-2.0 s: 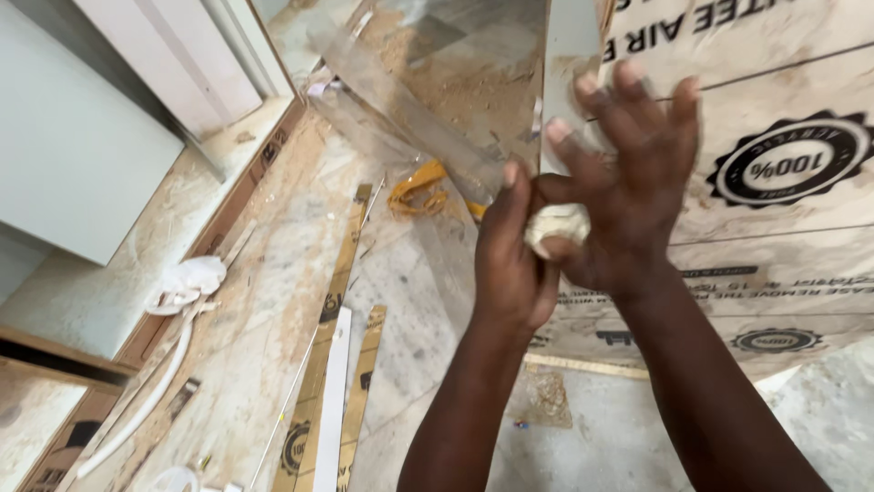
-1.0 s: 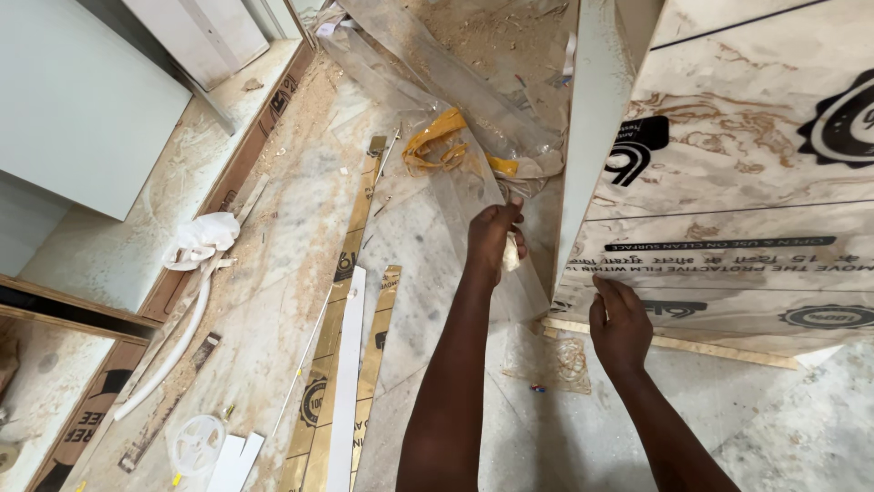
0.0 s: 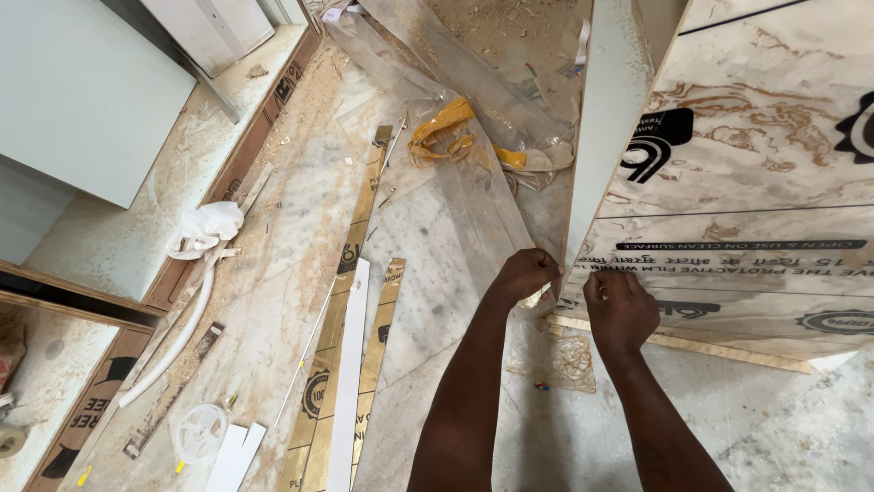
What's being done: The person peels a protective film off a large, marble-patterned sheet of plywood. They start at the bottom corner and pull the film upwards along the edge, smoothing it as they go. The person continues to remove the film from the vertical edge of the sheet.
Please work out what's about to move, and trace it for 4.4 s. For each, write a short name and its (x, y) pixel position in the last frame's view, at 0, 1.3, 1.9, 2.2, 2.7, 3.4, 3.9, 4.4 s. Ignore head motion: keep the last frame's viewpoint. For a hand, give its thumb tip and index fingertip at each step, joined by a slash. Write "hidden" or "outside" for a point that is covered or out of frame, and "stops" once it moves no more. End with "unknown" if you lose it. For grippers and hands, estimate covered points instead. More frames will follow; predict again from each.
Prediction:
crumpled wad of white tape: (533, 297) (526, 294) (510, 267) (503, 254) (522, 268) (523, 274) (519, 289) (531, 306)
left hand: (564, 271)/(555, 277) (563, 267)/(558, 270) (520, 216)/(531, 209) (493, 217)/(499, 232) (531, 226)/(526, 239) (536, 235)/(529, 246) (542, 256)/(536, 264) (552, 283)/(553, 279)
right hand: (594, 274)/(598, 280) (544, 288)/(548, 287) (587, 310)/(588, 301) (593, 310)/(596, 299) (585, 303)/(590, 297) (589, 295)/(590, 296) (576, 300)/(577, 302) (540, 309)/(542, 303)

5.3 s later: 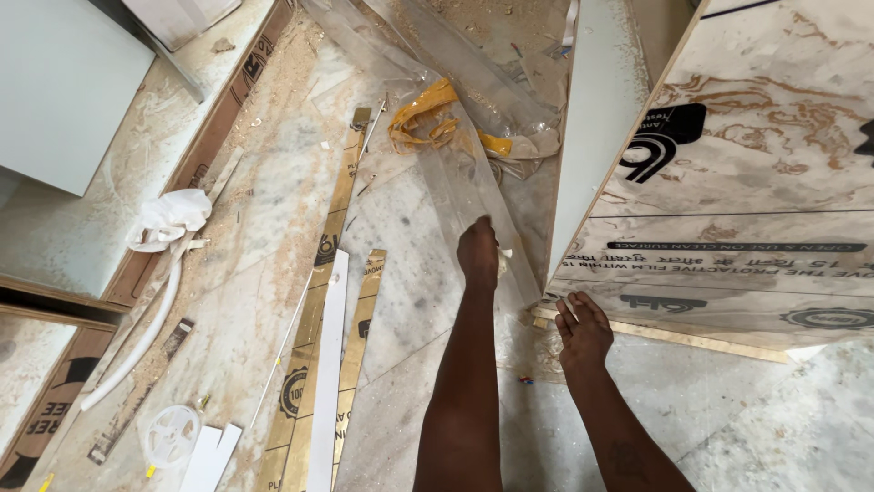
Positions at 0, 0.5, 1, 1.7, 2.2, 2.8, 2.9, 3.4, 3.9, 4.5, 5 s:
crumpled wad of white tape: (503, 258) (500, 271) (504, 272) (502, 280) (509, 284) (518, 293) (514, 296) (513, 303) (518, 310) (508, 292) (500, 277)
left hand: (486, 219)/(496, 238) (498, 236)/(493, 252) (507, 238)/(500, 253) (509, 243)/(501, 259) (519, 249)/(511, 263) (532, 264)/(521, 272) (530, 268)/(521, 273) (533, 274)/(522, 278) (544, 285)/(537, 292) (539, 247)/(546, 246) (496, 249)/(494, 260)
right hand: (576, 301)/(578, 294) (577, 300)/(577, 293) (567, 295)/(570, 291) (564, 297)/(566, 293) (571, 292)/(572, 293) (566, 303)/(569, 300) (569, 303)/(574, 296) (573, 295)/(572, 297) (529, 309)/(532, 306) (572, 325)/(577, 313) (581, 323)/(581, 315)

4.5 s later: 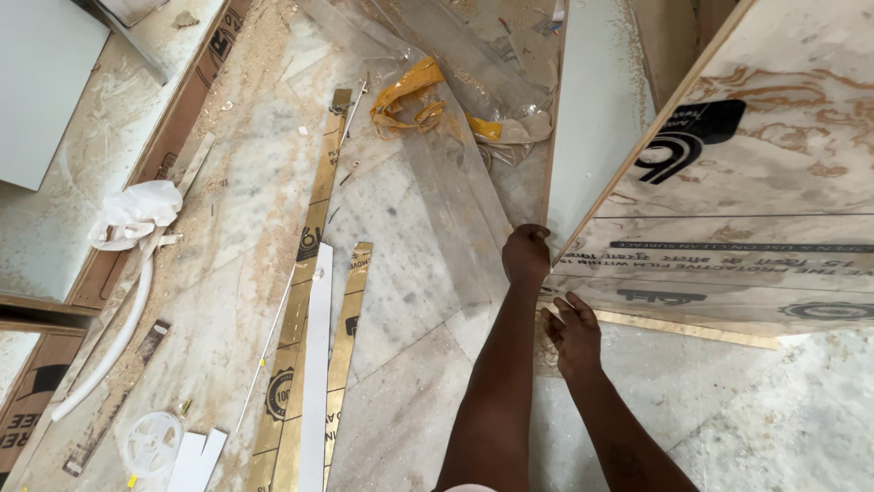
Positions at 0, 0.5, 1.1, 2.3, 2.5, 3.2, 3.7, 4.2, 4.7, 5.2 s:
crumpled wad of white tape: (499, 277) (490, 262) (496, 272) (517, 295) (517, 290) (491, 292) (500, 314) (515, 319) stops
left hand: (531, 230)/(538, 229) (487, 232)/(484, 244) (495, 242)/(492, 251) (527, 271)/(531, 269) (520, 253)/(525, 253) (485, 270)/(480, 260) (504, 282)/(499, 283) (523, 288)/(518, 289) (525, 292)/(518, 293) (519, 294)/(514, 293)
right hand: (564, 308)/(568, 296) (572, 306)/(572, 298) (564, 300)/(566, 299) (517, 304)/(518, 288) (507, 301)/(512, 284) (562, 316)/(563, 303) (554, 307)/(553, 300) (557, 300)/(553, 299) (550, 305)/(550, 303) (534, 313)/(535, 310)

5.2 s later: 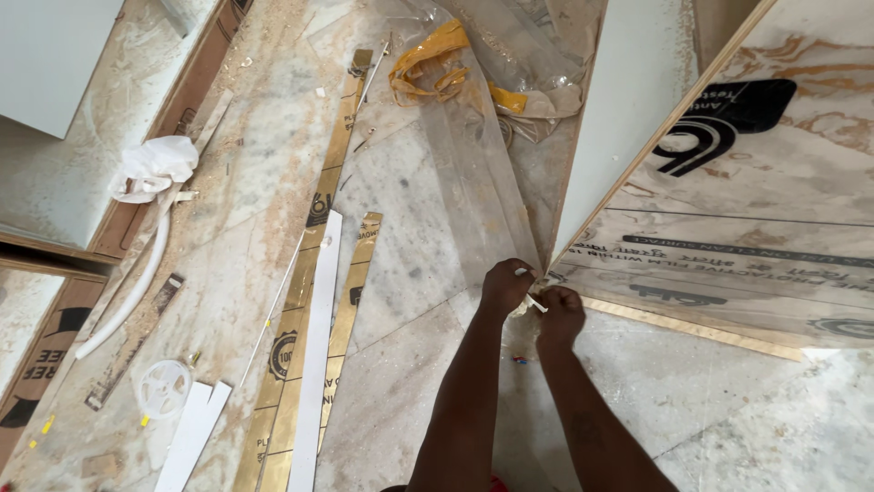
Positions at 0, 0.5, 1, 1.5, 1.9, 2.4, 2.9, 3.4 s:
crumpled wad of white tape: (526, 303) (521, 296) (510, 277) (507, 301) (514, 302) (519, 314) (525, 320) (472, 264)
left hand: (535, 273)/(530, 271) (518, 257)/(517, 257) (507, 243)/(502, 253) (518, 265)/(511, 273) (525, 269)/(517, 277) (530, 277)/(521, 282) (531, 288)/(532, 288) (469, 223)/(474, 220)
right hand: (548, 294)/(550, 291) (506, 317)/(515, 290) (560, 313)/(570, 300) (566, 312)/(573, 302) (562, 313)/(564, 308) (568, 310)/(571, 312) (544, 308)/(546, 308) (481, 271)/(483, 267)

